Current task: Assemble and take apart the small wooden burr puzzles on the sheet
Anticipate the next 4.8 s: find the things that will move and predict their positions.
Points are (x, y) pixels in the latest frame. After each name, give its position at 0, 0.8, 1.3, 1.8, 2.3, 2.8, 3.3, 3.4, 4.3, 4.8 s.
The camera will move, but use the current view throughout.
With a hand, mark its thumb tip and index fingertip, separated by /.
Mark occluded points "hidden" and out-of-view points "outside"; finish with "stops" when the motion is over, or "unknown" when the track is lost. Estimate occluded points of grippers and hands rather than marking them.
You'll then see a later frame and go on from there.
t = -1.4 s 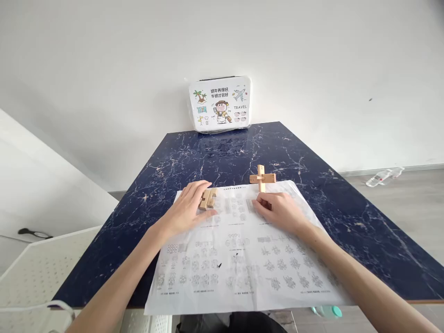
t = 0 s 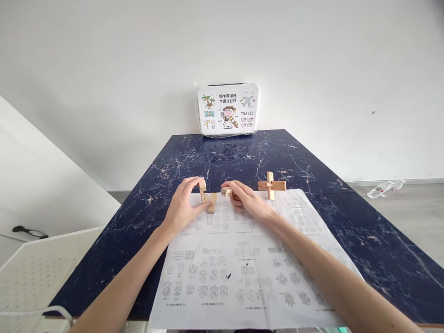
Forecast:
light wooden burr puzzle: (203, 190) (209, 191) (215, 194) (218, 198) (218, 199) (217, 200) (219, 200) (219, 200) (208, 189) (209, 190)
notched light wooden bar: (226, 191) (219, 196) (212, 198) (215, 197) (215, 196) (214, 197) (216, 196) (217, 196) (208, 188) (208, 187)
notched light wooden bar: (212, 203) (212, 203) (212, 203) (212, 203) (212, 203) (212, 203) (212, 203) (212, 203) (216, 208) (220, 194)
left hand: (212, 200)/(206, 179) (220, 207)/(213, 185) (226, 213)/(217, 188) (228, 216)/(220, 190) (228, 217)/(218, 190) (228, 215)/(218, 190) (228, 217)/(219, 191) (228, 216)/(218, 190) (219, 200)/(204, 181) (220, 202)/(207, 182)
right hand: (230, 183)/(223, 190) (218, 195)/(225, 207) (219, 194)/(229, 211) (222, 189)/(232, 214) (224, 186)/(233, 212) (222, 189)/(232, 212) (223, 188)/(237, 218) (226, 185)/(234, 215) (214, 217)/(213, 207) (220, 199)/(219, 188)

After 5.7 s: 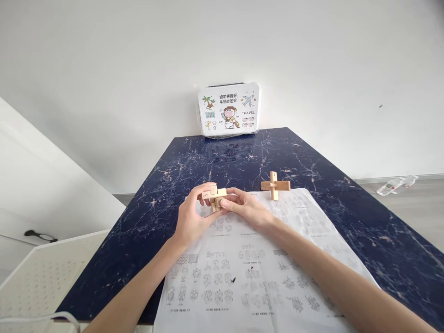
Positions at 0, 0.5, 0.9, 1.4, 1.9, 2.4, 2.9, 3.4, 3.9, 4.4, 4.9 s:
notched light wooden bar: (219, 203) (217, 200) (216, 201) (218, 202) (217, 203) (218, 203) (217, 202) (218, 200) (222, 197) (229, 194) (229, 201)
right hand: (220, 202)/(217, 195) (220, 199)/(219, 198) (220, 197)/(217, 198) (222, 198)/(218, 196) (221, 200)/(216, 201) (222, 200)/(215, 199) (222, 197)/(210, 198) (225, 194)/(214, 200) (229, 190)/(223, 196) (238, 182)/(223, 196) (228, 188)/(218, 191)

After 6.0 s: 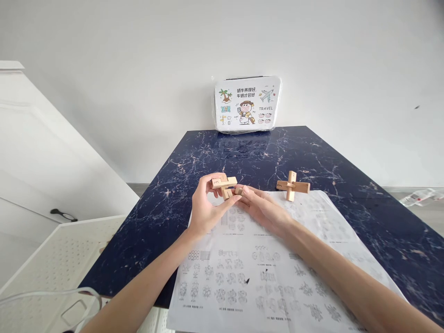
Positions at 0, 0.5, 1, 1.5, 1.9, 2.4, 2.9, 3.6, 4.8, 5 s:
light wooden burr puzzle: (225, 186) (231, 190) (234, 195) (235, 196) (238, 199) (235, 195) (235, 195) (237, 197) (245, 179) (256, 171)
notched light wooden bar: (224, 182) (230, 185) (233, 190) (232, 191) (236, 195) (230, 190) (231, 191) (232, 197) hidden hidden
left hand: (240, 197)/(224, 178) (246, 204)/(230, 180) (250, 211)/(236, 186) (249, 212)/(236, 188) (250, 214)/(241, 192) (251, 211)/(235, 186) (251, 212)/(235, 185) (250, 213)/(237, 189) (238, 194)/(231, 183) (240, 197)/(236, 189)
right hand: (244, 187)/(233, 189) (245, 185)/(224, 194) (242, 187)/(224, 193) (238, 193)/(231, 197) (235, 194)/(226, 209) (241, 187)/(229, 204) (242, 190)/(242, 195) (242, 186)/(250, 214) (254, 182)/(246, 194) (256, 180)/(248, 183)

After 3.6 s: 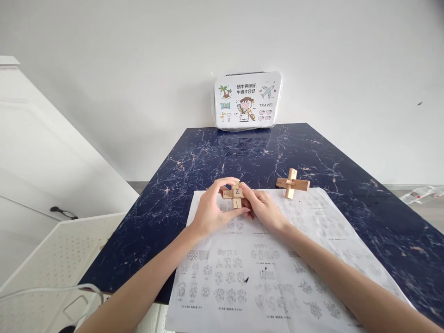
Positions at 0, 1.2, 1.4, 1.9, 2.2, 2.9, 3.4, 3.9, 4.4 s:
light wooden burr puzzle: (237, 194) (244, 176) (256, 168) (272, 174) (280, 175) (289, 180) (290, 192) (288, 198) (306, 205)
left hand: (249, 210)/(236, 186) (238, 191)/(230, 180) (240, 194)/(236, 186) (240, 194)/(236, 187) (241, 196)/(237, 188) (242, 198)/(237, 188) (240, 198)/(237, 188) (238, 199)/(237, 191) (234, 200)/(230, 198)
right hand: (241, 184)/(250, 211) (253, 180)/(246, 192) (256, 177)/(247, 181) (261, 171)/(251, 169) (267, 169)/(258, 164) (278, 172)/(269, 171) (286, 194)/(286, 200) (289, 203)/(294, 211) (242, 195)/(260, 208)

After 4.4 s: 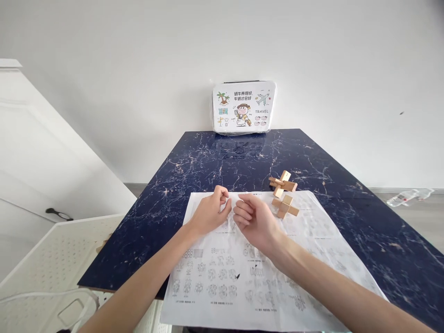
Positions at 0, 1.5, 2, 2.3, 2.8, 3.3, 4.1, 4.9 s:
two-tone wooden cross puzzle: (283, 183) (283, 183) (283, 183) (290, 187) (293, 195) (278, 208) (244, 245) (236, 263)
left hand: (231, 201)/(228, 199) (238, 190)/(226, 193) (239, 189)/(226, 193) (239, 190)/(226, 193) (238, 192)/(227, 196) (238, 193)/(228, 197) (213, 181)/(200, 188) (223, 177)/(209, 190)
right hand: (239, 197)/(255, 208) (260, 181)/(266, 171) (262, 182)/(269, 173) (263, 182)/(273, 174) (261, 184)/(270, 177) (249, 186)/(251, 185) (245, 195)/(253, 205) (251, 187)/(261, 200)

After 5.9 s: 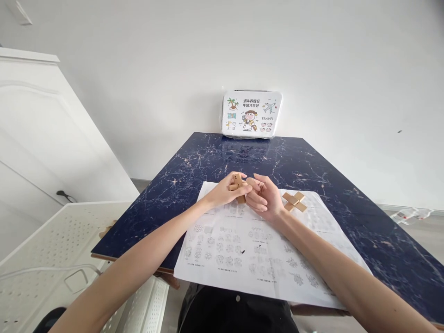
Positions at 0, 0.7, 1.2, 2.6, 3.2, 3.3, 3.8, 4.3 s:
left hand: (252, 189)/(248, 178) (245, 195)/(244, 170) (246, 199)/(245, 174) (245, 202)/(242, 177) (242, 200)/(242, 180) (243, 200)/(242, 180) (244, 201)/(242, 181) (246, 206)/(244, 172)
right hand: (254, 176)/(260, 190) (244, 180)/(243, 180) (247, 180)/(247, 180) (241, 181)/(246, 189) (240, 182)/(247, 190) (240, 182)/(248, 190) (239, 182)/(247, 189) (247, 177)/(248, 183)

